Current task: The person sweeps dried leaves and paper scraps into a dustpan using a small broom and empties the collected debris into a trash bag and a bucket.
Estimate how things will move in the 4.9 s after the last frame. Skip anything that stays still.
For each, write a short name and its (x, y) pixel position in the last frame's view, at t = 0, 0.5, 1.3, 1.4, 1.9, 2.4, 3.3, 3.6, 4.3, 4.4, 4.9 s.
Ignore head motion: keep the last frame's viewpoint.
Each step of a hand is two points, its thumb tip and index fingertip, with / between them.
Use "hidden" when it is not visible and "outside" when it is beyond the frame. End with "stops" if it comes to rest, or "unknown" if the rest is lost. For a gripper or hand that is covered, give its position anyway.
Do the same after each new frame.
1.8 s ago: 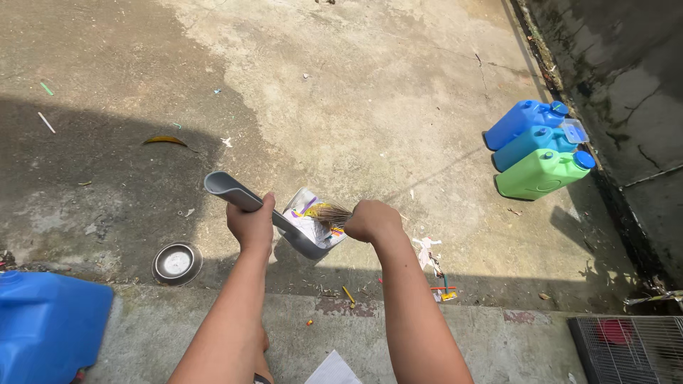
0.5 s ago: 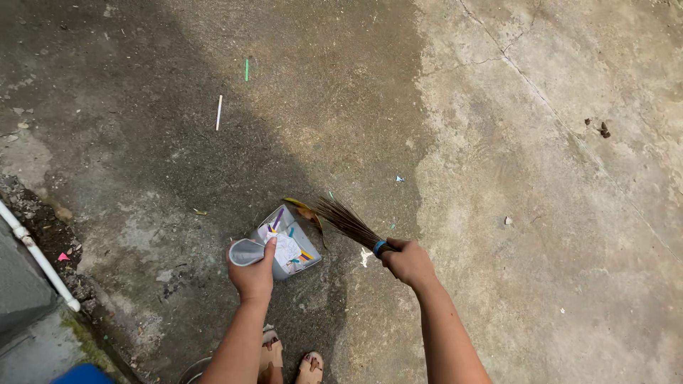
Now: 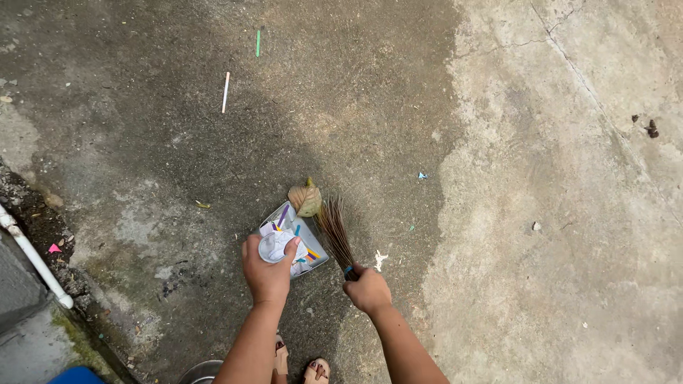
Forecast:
gray long-handled dustpan: (288, 243) (265, 248) (157, 80) (143, 53) (118, 99) (93, 135) outside outside outside outside outside
small stick broom with blue band: (338, 241) (310, 269) (249, 104) (240, 53) (220, 43) (185, 132) outside outside outside outside outside
broad dried leaf: (305, 199) (270, 208) (213, 137) (205, 127) (155, 65) (111, 89) hidden hidden hidden hidden outside
crumpled white paper: (277, 245) (257, 242) (147, 74) (153, 49) (119, 97) (97, 136) outside outside hidden hidden hidden
left hand: (297, 238)/(272, 237) (245, 243)/(231, 247) (73, 55)/(65, 82) (76, 52)/(74, 76) (50, 118)/(29, 129) (55, 137)/(44, 149) outside unknown
right hand: (349, 286)/(355, 263) (343, 321)/(341, 288) (295, 154)/(292, 115) (295, 112)/(290, 80) (272, 58)/(275, 51) (199, 161)/(211, 150) outside outside outside outside outside

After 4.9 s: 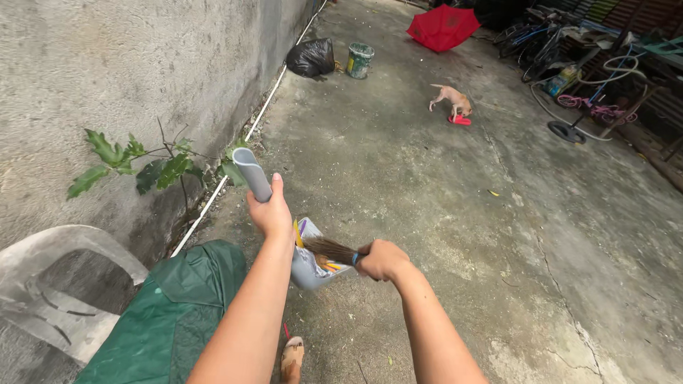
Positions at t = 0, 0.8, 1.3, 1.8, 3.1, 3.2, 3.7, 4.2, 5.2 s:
gray long-handled dustpan: (309, 265) (342, 94) (347, 55) (362, 16) outside outside outside outside (379, 1)
small stick broom with blue band: (336, 252) (352, 89) (356, 53) (369, 19) outside (382, 1) outside (378, 4) (378, 2)
broad dried leaf: (323, 262) (348, 95) (352, 56) hidden hidden hidden hidden hidden hidden
crumpled white paper: hidden (333, 131) (338, 90) hidden (364, 22) (363, 25) (362, 29) (365, 29) (370, 29)
left hand: (276, 175)/(269, 184) (325, 53)/(320, 60) (333, 21)/(329, 27) outside outside outside outside outside outside
right hand: (364, 269)/(356, 259) (365, 94)/(362, 95) (367, 54)/(364, 57) (378, 22)/(374, 23) (390, 2)/(387, 1) (390, 4)/(387, 5) outside (385, 2)/(382, 5) outside/(378, 2)

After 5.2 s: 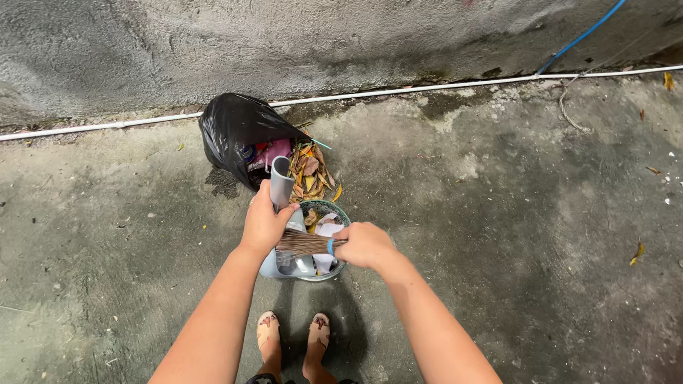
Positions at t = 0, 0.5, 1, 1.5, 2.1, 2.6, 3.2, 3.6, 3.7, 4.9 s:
gray long-handled dustpan: (283, 252) (274, 261) (218, 278) outside outside outside hidden hidden hidden hidden
small stick broom with blue band: (309, 244) (323, 234) (299, 240) outside outside outside outside hidden hidden hidden
left hand: (297, 206)/(278, 191) (281, 212)/(260, 196) (213, 232)/(185, 217) outside outside unknown
right hand: (346, 257)/(338, 241) (358, 249)/(355, 232) (329, 244)/(328, 229) (29, 259)/(36, 227) outside outside outside unknown

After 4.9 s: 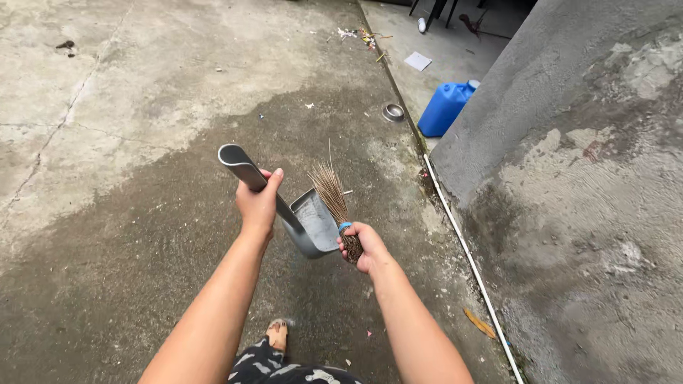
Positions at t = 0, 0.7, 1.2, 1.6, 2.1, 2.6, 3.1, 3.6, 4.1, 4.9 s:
gray long-handled dustpan: (306, 224) (341, 54) (350, 15) outside outside (370, 6) (369, 13) (370, 10) (367, 11) (364, 10)
small stick broom with blue band: (335, 207) (361, 65) (366, 29) (380, 6) (384, 3) (403, 33) (387, 38) (381, 49) (375, 56) (408, 31)
left hand: (279, 173)/(270, 179) (331, 24)/(324, 28) outside outside outside (368, 7)/(366, 5) (367, 15)/(366, 12) stops
right hand: (348, 230)/(343, 233) (368, 79)/(366, 82) (371, 37)/(368, 40) (382, 18)/(380, 21) (386, 8)/(384, 10) (400, 36)/(400, 38) (384, 37)/(386, 42) (376, 47)/(381, 52) (373, 52)/(372, 60) (401, 34)/(409, 33)

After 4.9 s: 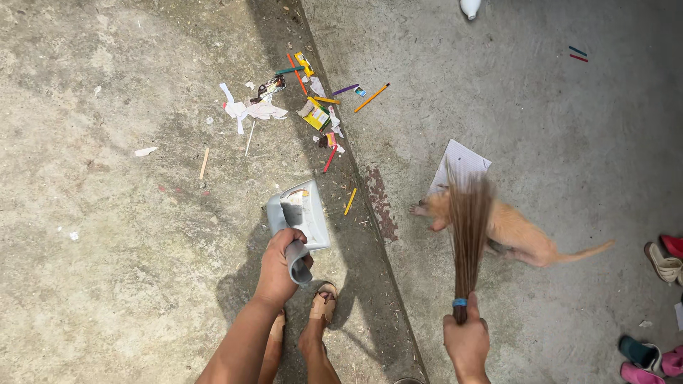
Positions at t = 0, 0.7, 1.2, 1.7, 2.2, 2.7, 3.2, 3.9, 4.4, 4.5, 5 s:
gray long-handled dustpan: (296, 220) (286, 212) (269, 182) (266, 175) (236, 116) (241, 112) (237, 108) (232, 112) (221, 126) (215, 126) (208, 132)
small stick broom with blue band: (467, 245) (366, 253) (350, 213) (324, 236) (320, 167) (338, 115) (318, 42) (320, 110) (210, 90) (219, 96) (332, 97)
long orange pencil: (371, 98) (371, 98) (371, 98) (371, 98) (371, 98) (320, 64) (213, 50) stops
short yellow pencil: (350, 202) (339, 196) (326, 182) (302, 171) (270, 157) (274, 157) (266, 157) (268, 159) (263, 165) (259, 163) (256, 171)
small yellow crayon box: (314, 113) (314, 113) (314, 113) (314, 113) (314, 113) (314, 113) (314, 113) (275, 104) (254, 74) (254, 74) (286, 83)
torn white paper scrap: (253, 110) (253, 110) (253, 110) (253, 110) (253, 110) (253, 110) (253, 110) (253, 110) (253, 110) (227, 97) (242, 77)
purple crayon: (345, 90) (345, 90) (345, 90) (345, 90) (345, 90) (292, 109) (259, 128) (258, 131) hidden hidden hidden
left hand: (307, 260)/(302, 244) (289, 245)/(281, 235) (276, 217)/(264, 207) (264, 200)/(253, 191) (247, 145)/(234, 136) (237, 125)/(223, 120) (234, 132)/(221, 128) (236, 126)/(222, 122) (233, 168)/(218, 168) (228, 169)/(213, 169) (223, 162)/(206, 158)
right hand: (450, 320)/(477, 293) (377, 315)/(387, 292) (360, 258)/(366, 238) (362, 277)/(359, 261) (354, 204)/(353, 187) (373, 149)/(371, 134) (342, 79)/(345, 61) (358, 134)/(348, 117) (280, 105)/(251, 93) (275, 112)/(255, 102) (366, 126)/(363, 112)

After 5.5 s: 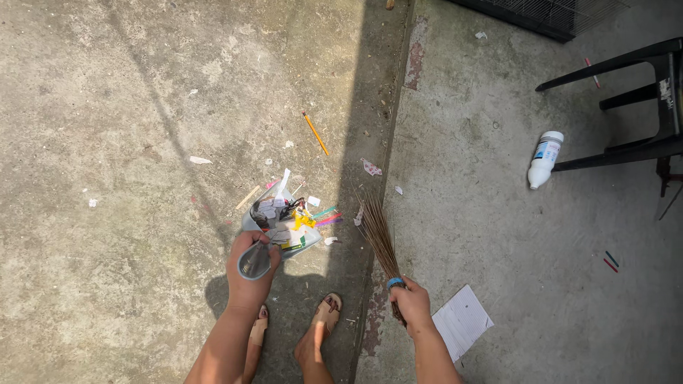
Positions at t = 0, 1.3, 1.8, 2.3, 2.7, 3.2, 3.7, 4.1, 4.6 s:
gray long-handled dustpan: (276, 226) (280, 219) (274, 232) (252, 249) (245, 251) (194, 248) (188, 245) (191, 241) (198, 239)
small stick broom with blue band: (382, 246) (390, 188) (378, 252) (389, 219) (336, 254) (321, 210) (288, 194) (354, 199) (356, 219)
small yellow crayon box: (302, 221) (306, 219) (302, 222) (250, 252) (234, 246) (176, 243) hidden hidden hidden
red crayon: (328, 219) (320, 211) (320, 215) (272, 229) (257, 223) (238, 215) hidden hidden hidden
left hand: (275, 249)/(264, 241) (291, 236)/(281, 229) (258, 275)/(247, 265) (233, 287)/(221, 278) (222, 295)/(211, 287) (179, 292)/(163, 290) (173, 258)/(161, 257) (188, 264)/(174, 259) (202, 262)/(186, 257)
right hand: (392, 295)/(397, 274) (407, 236)/(415, 214) (403, 311)/(406, 288) (409, 278)/(414, 254) (383, 299)/(380, 277) (334, 251)/(335, 239) (313, 230)/(316, 208) (387, 252)/(389, 232) (391, 274)/(395, 255)

